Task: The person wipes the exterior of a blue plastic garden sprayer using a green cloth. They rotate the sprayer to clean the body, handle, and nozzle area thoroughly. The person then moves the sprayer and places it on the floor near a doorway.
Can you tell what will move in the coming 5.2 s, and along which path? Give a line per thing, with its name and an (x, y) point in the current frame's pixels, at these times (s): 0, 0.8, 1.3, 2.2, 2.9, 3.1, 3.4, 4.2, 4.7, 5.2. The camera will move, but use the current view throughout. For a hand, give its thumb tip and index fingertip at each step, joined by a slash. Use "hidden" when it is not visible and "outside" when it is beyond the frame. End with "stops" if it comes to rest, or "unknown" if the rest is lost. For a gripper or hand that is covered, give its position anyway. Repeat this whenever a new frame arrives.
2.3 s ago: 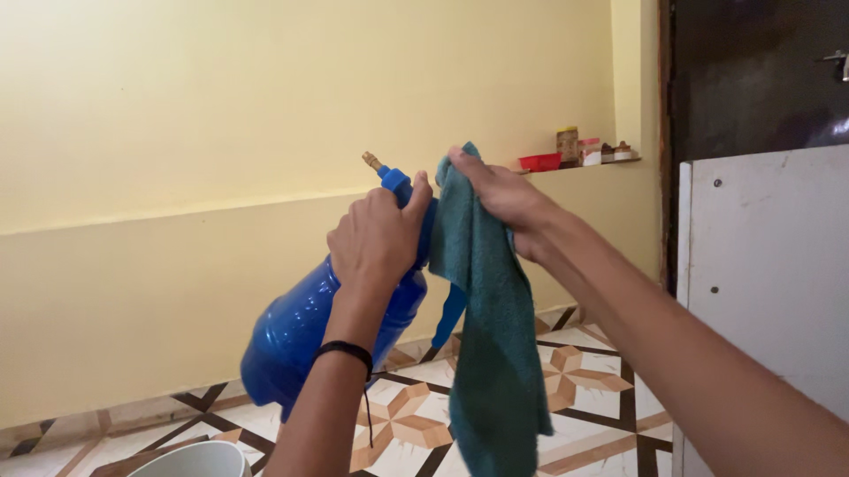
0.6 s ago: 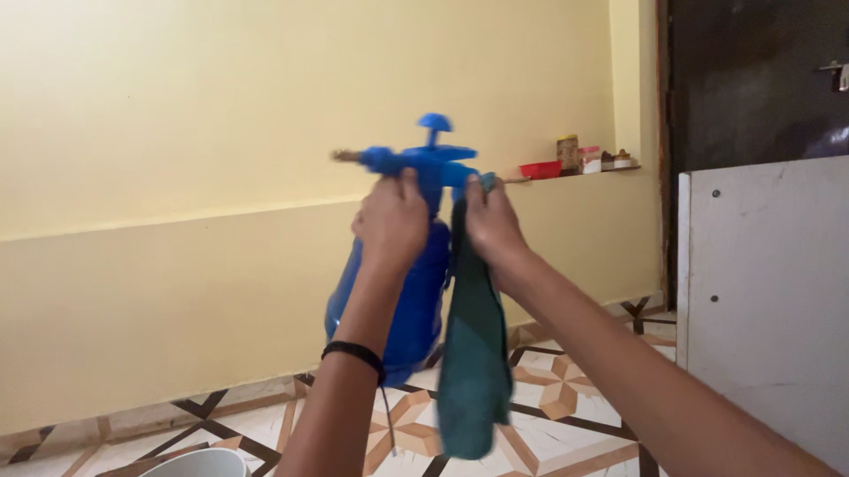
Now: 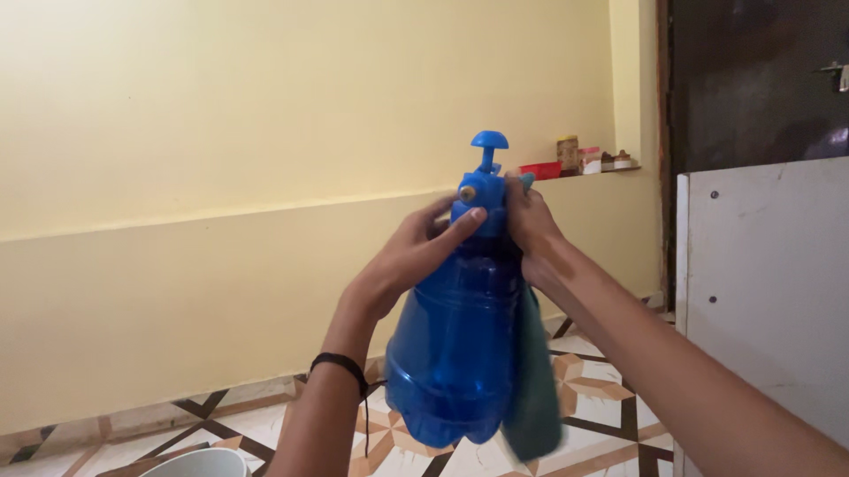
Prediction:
blue plastic garden sprayer: (462, 305) (381, 270) (353, 273) (387, 313) (390, 288) (401, 314) (389, 298) (371, 305) (356, 295) (387, 314)
green cloth: (533, 364) (503, 301) (480, 323) (573, 329) (526, 351) (561, 344) (528, 343) (470, 276) (507, 331) (513, 326)
left hand: (481, 212)/(468, 192) (446, 228)/(367, 150) (436, 220)/(357, 136) (452, 241)/(378, 185) (442, 230)/(375, 161) (452, 240)/(389, 191) (448, 238)/(383, 172) (416, 226)/(329, 179) (412, 221)/(323, 162) (420, 225)/(355, 203)
right hand: (514, 172)/(483, 191) (473, 136)/(486, 177) (437, 198)/(454, 200) (439, 201)/(469, 215) (467, 175)/(478, 218) (451, 184)/(482, 224) (470, 181)/(481, 229) (514, 140)/(503, 193) (459, 216)/(470, 220) (463, 210)/(467, 211)

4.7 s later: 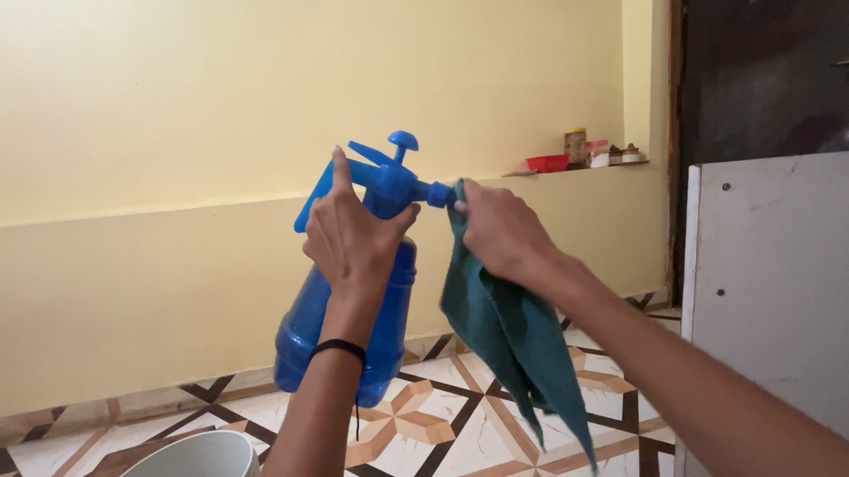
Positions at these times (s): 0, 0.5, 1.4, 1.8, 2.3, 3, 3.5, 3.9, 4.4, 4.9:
blue plastic garden sprayer: (361, 285) (392, 305) (356, 262) (397, 297) (390, 277) (396, 249) (400, 280) (398, 289) (398, 280) (403, 286)
green cloth: (511, 325) (518, 319) (466, 319) (514, 299) (493, 306) (508, 290) (491, 288) (496, 266) (496, 310) (507, 311)
left hand: (418, 212)/(331, 151) (426, 216)/(361, 194) (409, 205)/(327, 128) (417, 200)/(358, 182) (423, 199)/(336, 149) (407, 196)/(290, 164) (420, 196)/(331, 144) (411, 202)/(320, 157) (425, 192)/(351, 116) (441, 205)/(374, 121)
right hand: (465, 209)/(476, 213) (469, 203)/(473, 204) (458, 186)/(447, 214) (458, 167)/(458, 171) (471, 168)/(476, 188) (497, 155)/(481, 186) (519, 150)/(506, 180) (498, 127)/(489, 165) (475, 182)/(474, 174) (490, 172)/(486, 173)

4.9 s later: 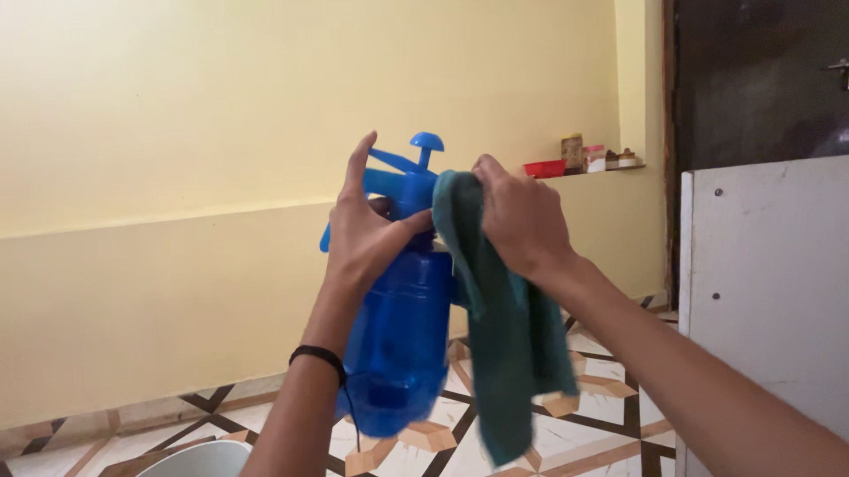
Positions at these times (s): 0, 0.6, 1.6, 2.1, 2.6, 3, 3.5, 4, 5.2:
blue plastic garden sprayer: (401, 294) (397, 288) (404, 287) (407, 286) (385, 283) (389, 293) (405, 304) (377, 285) (385, 305)
green cloth: (504, 318) (494, 324) (511, 295) (508, 300) (482, 314) (529, 267) (480, 274) (505, 328) (536, 318)
left hand: (436, 213)/(370, 132) (434, 224)/(365, 130) (442, 213)/(366, 121) (437, 207)/(362, 120) (443, 225)/(384, 116) (409, 206)/(323, 143) (415, 202)/(327, 160) (424, 212)/(357, 121) (394, 212)/(312, 167)
right hand: (485, 180)/(481, 181) (479, 174)/(484, 185) (481, 136)/(484, 152) (456, 174)/(464, 161) (477, 161)/(479, 199) (528, 153)/(527, 167) (469, 162)/(466, 157) (479, 175)/(472, 212) (477, 200)/(515, 191)

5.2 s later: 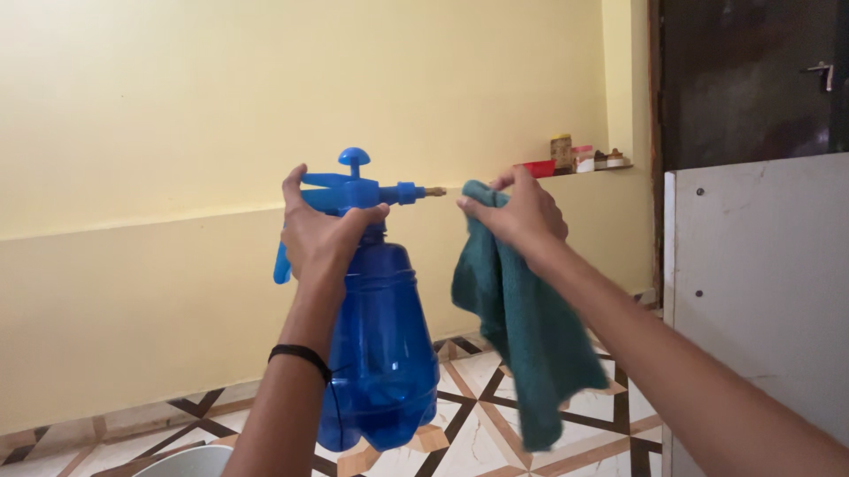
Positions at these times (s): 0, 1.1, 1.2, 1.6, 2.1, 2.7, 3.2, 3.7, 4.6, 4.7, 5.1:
blue plastic garden sprayer: (374, 307) (379, 323) (376, 325) (382, 318) (382, 309) (374, 310) (386, 317) (373, 312) (396, 285) (400, 286) (387, 288)
green cloth: (524, 318) (476, 280) (472, 272) (464, 314) (454, 302) (461, 323) (487, 309) (471, 327) (484, 323) (498, 343) (487, 351)
left hand: (382, 214)/(300, 171) (395, 224)/(317, 174) (393, 228)/(312, 181) (398, 223)/(315, 174) (400, 217)/(321, 162) (409, 225)/(338, 154) (399, 215)/(336, 172) (398, 223)/(333, 162) (379, 185)/(287, 175) (376, 178)/(284, 167) (354, 183)/(267, 178)
right hand: (464, 203)/(502, 193) (521, 164)/(511, 172) (525, 160)/(518, 162) (426, 186)/(435, 195) (442, 204)/(445, 182) (451, 213)/(460, 228) (448, 197)/(448, 183) (450, 186)/(457, 218) (423, 183)/(427, 180) (407, 183)/(416, 183) (394, 213)/(372, 197)

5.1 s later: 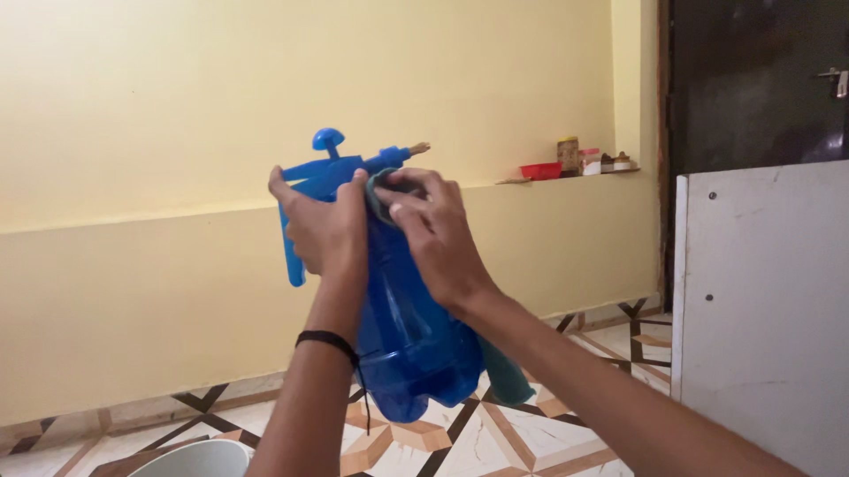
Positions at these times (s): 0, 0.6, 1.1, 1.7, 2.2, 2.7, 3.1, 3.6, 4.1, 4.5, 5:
blue plastic garden sprayer: (391, 285) (388, 276) (406, 266) (409, 246) (385, 257) (413, 261) (390, 257) (396, 240) (402, 239) (388, 225) (403, 207)
green cloth: (494, 351) (473, 321) (460, 334) (468, 319) (466, 318) (474, 316) (431, 335) (461, 340) (461, 341) (454, 324) (477, 310)
left hand: (360, 178)/(271, 171) (365, 174)/(280, 164) (395, 164)/(329, 134) (390, 152)/(308, 109) (358, 156)/(263, 160) (385, 162)/(331, 131) (365, 172)/(279, 163) (368, 151)/(276, 116) (366, 153)/(271, 124) (363, 169)/(260, 156) (433, 194)/(293, 147)
right hand: (400, 209)/(378, 192) (419, 192)/(404, 175) (458, 185)/(450, 207) (465, 180)/(436, 205) (391, 189)/(393, 169) (457, 173)/(433, 202) (386, 187)/(393, 175) (462, 208)/(447, 237) (460, 212)/(450, 243) (463, 200)/(466, 227) (499, 186)/(492, 197)

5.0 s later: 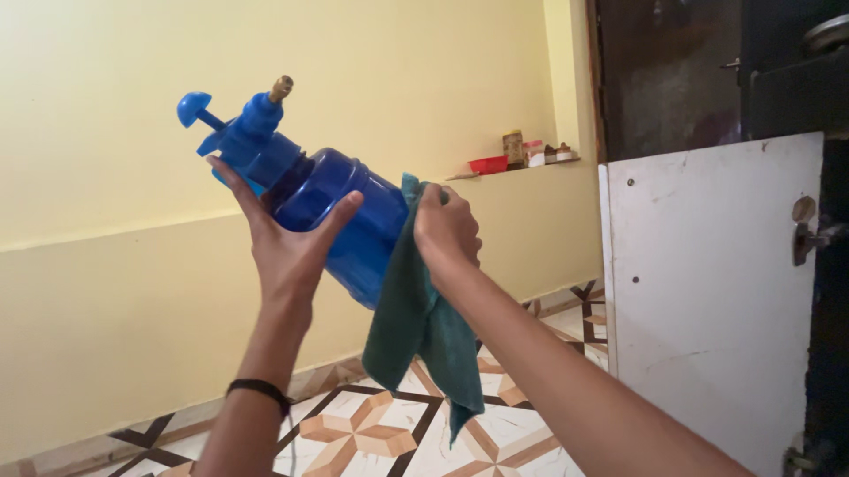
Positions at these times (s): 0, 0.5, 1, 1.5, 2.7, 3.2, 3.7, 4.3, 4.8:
blue plastic garden sprayer: (332, 212) (302, 207) (327, 238) (323, 229) (343, 235) (311, 217) (330, 219) (350, 235) (344, 209)
green cloth: (421, 311) (409, 306) (411, 305) (434, 288) (443, 302) (394, 302) (438, 333) (422, 337) (403, 311)
left hand: (361, 198)/(205, 154) (317, 192)/(211, 156) (316, 198)/(273, 182) (299, 186)/(263, 166) (310, 178)/(331, 182) (316, 182)/(258, 159) (314, 176)/(260, 151) (334, 179)/(275, 192) (371, 192)/(297, 174)
right hand: (433, 185)/(430, 197) (335, 179)/(340, 158) (368, 167)/(380, 164) (353, 159)/(338, 135) (392, 159)/(369, 187) (318, 174)/(327, 133) (389, 198)/(369, 228) (408, 192)/(396, 225) (398, 161)/(399, 154)

